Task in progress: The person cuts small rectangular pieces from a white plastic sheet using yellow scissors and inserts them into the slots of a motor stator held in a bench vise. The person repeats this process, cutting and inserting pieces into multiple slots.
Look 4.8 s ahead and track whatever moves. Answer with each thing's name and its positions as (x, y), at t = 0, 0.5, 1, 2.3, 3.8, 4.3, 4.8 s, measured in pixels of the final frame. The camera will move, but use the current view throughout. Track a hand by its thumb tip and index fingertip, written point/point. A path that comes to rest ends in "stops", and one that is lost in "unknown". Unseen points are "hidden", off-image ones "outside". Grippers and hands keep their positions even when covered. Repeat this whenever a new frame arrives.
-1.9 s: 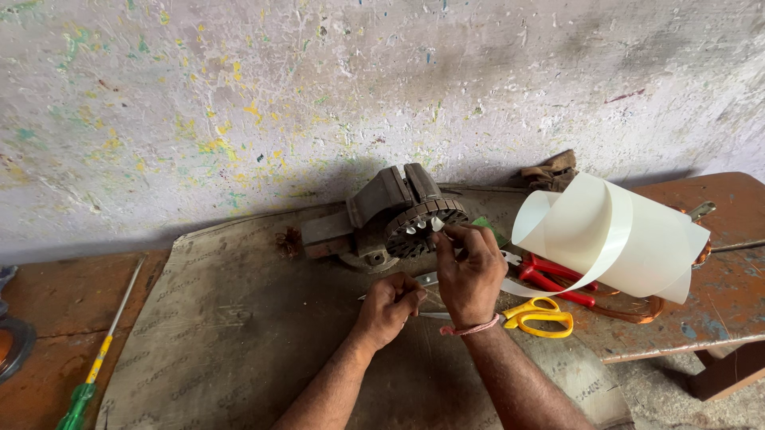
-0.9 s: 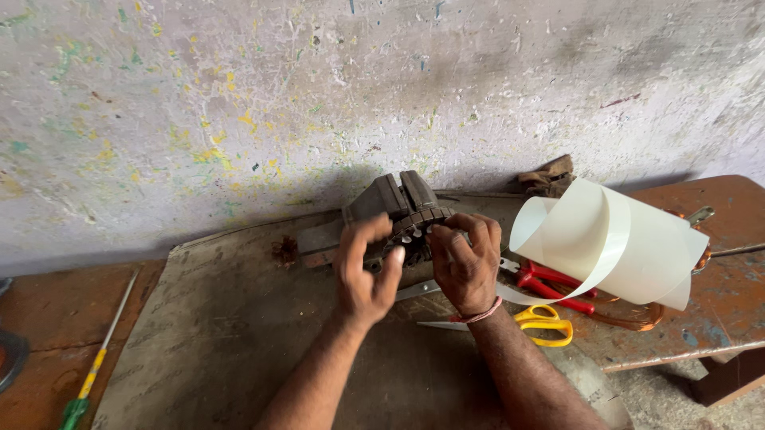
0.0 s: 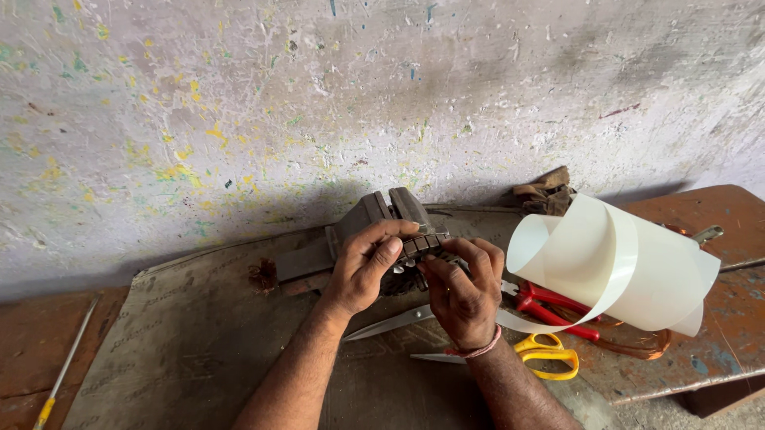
round slotted motor stator: (416, 257) (417, 259) (418, 258) (417, 257) (422, 261) (430, 259) (433, 260)
left hand: (398, 242)/(414, 231) (396, 242)/(416, 231) (397, 244)/(409, 222) (392, 245)/(410, 219) (422, 265)/(413, 212) (428, 261)/(434, 220) (426, 260)/(435, 220)
right hand: (421, 266)/(428, 257) (424, 267)/(428, 260) (426, 266)/(431, 261) (428, 266)/(429, 258) (452, 269)/(457, 247) stops

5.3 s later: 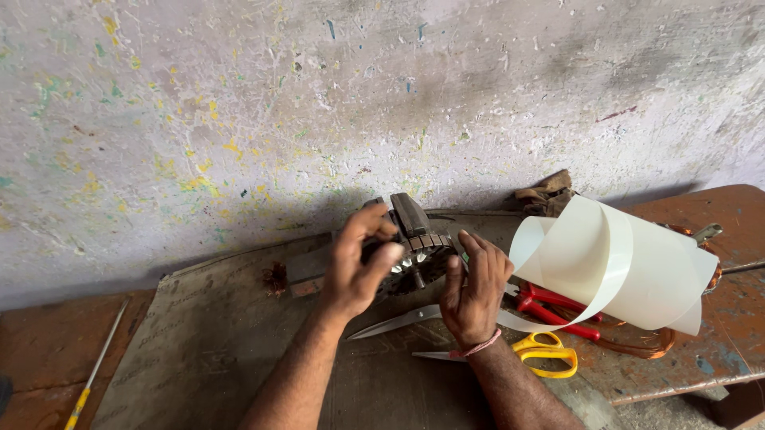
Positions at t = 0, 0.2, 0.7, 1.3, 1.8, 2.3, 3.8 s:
left hand: (400, 251)/(391, 214) (408, 254)/(411, 230) (412, 246)/(410, 235) (405, 248)/(404, 241) (406, 251)/(406, 239) (414, 253)/(405, 247) (391, 261)/(392, 252)
right hand: (455, 255)/(463, 234) (451, 251)/(452, 231) (446, 250)/(446, 228) (445, 251)/(443, 232) (442, 253)/(439, 236) (446, 258)/(445, 257) (450, 269)/(439, 264)

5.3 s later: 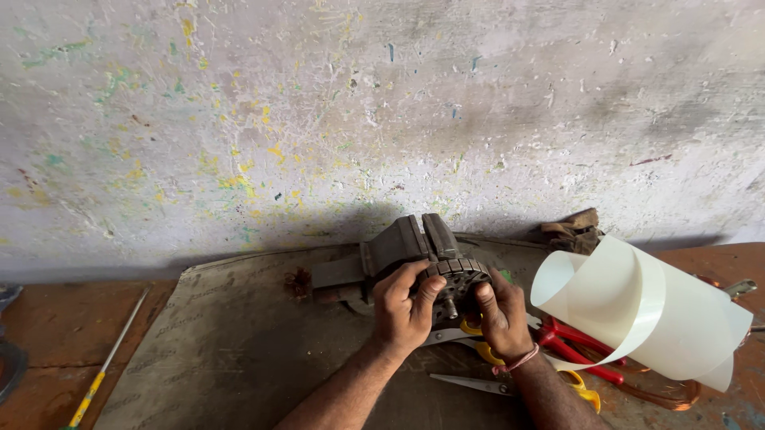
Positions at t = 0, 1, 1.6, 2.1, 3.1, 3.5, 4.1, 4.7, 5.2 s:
metal vise handle: hidden (487, 321) hidden hidden (493, 302) (493, 297) hidden hidden (497, 299)
left hand: (438, 276)/(434, 269) (420, 265)/(424, 265) (422, 267)/(427, 264) (419, 276)/(425, 262) (419, 273)/(423, 267) (418, 273)/(424, 270) (461, 237)/(438, 211) stops
right hand: (481, 286)/(466, 284) (490, 284)/(480, 285) (486, 301)/(479, 277) (490, 296)/(484, 269) (486, 307)/(474, 280) (483, 301)/(484, 271) (487, 302)/(482, 287) (495, 283)/(485, 290) (515, 276)/(484, 277)

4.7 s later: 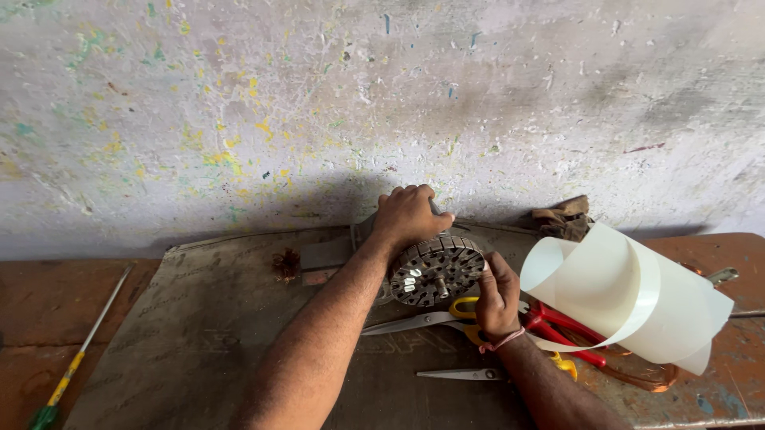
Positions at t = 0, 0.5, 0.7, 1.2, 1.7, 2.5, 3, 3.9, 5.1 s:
left hand: (449, 221)/(429, 196) (449, 222)/(429, 197) (450, 222)/(429, 197) (445, 219)/(426, 203) (450, 213)/(429, 194) (399, 272)/(408, 263) (398, 266)/(404, 268) (398, 265)/(404, 267) (395, 266)/(408, 254)
right hand: (484, 266)/(474, 273) (504, 259)/(474, 260) (516, 250)/(477, 254) (512, 219)/(481, 231) (500, 216)/(480, 232) (488, 260)/(495, 247) (408, 291)/(405, 273) (414, 288)/(407, 273) (434, 277)/(458, 255)

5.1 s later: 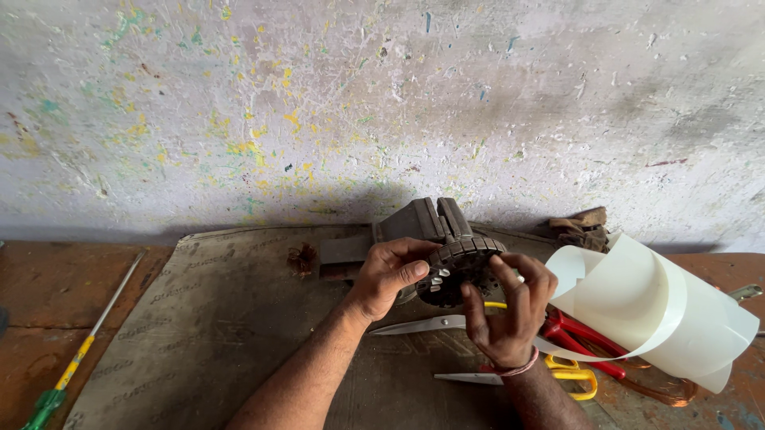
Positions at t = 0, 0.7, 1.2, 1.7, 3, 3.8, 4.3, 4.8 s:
left hand: (425, 266)/(436, 255) (423, 265)/(433, 260) (421, 268)/(431, 256) (425, 267)/(434, 258) (418, 262)/(434, 253) (418, 254)/(440, 258) (432, 248)/(444, 262) (435, 246)/(439, 256)
right hand: (466, 279)/(495, 259) (449, 274)/(494, 238) (444, 278)/(495, 240) (446, 271)/(495, 240) (445, 285)/(452, 277) (449, 286)/(453, 279) (472, 300)/(476, 287) (470, 301)/(477, 285)

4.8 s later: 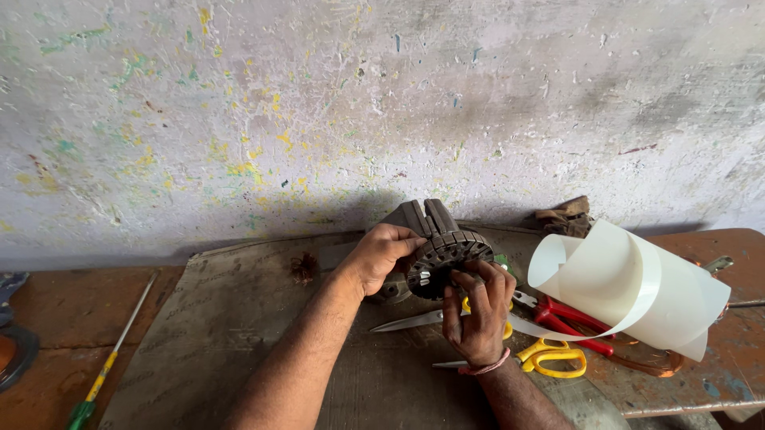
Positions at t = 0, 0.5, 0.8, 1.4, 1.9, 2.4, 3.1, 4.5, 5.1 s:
small white plastic piece: hidden (418, 238) (374, 230) (415, 306) (395, 265) (440, 247) (440, 252) (445, 249) (450, 255)
large yellow-handled scissors: (436, 315) (436, 315) (436, 315) (448, 317) (487, 321) (462, 317) (458, 310) (477, 312) (464, 311)
left hand: (421, 242)/(425, 251) (415, 232)/(415, 231) (375, 224)/(370, 224) (412, 307)/(413, 289) (397, 265)/(395, 247) (444, 246)/(442, 239) (447, 255)/(447, 249) (450, 254)/(450, 254) (448, 254)/(447, 259)
right hand: (452, 288)/(456, 272) (452, 289)/(459, 273) (500, 287)/(504, 277) (480, 313)/(469, 300) (530, 378)/(517, 325) (468, 389)/(460, 319) (462, 383)/(453, 317) (482, 382)/(465, 310) (473, 385)/(458, 316)

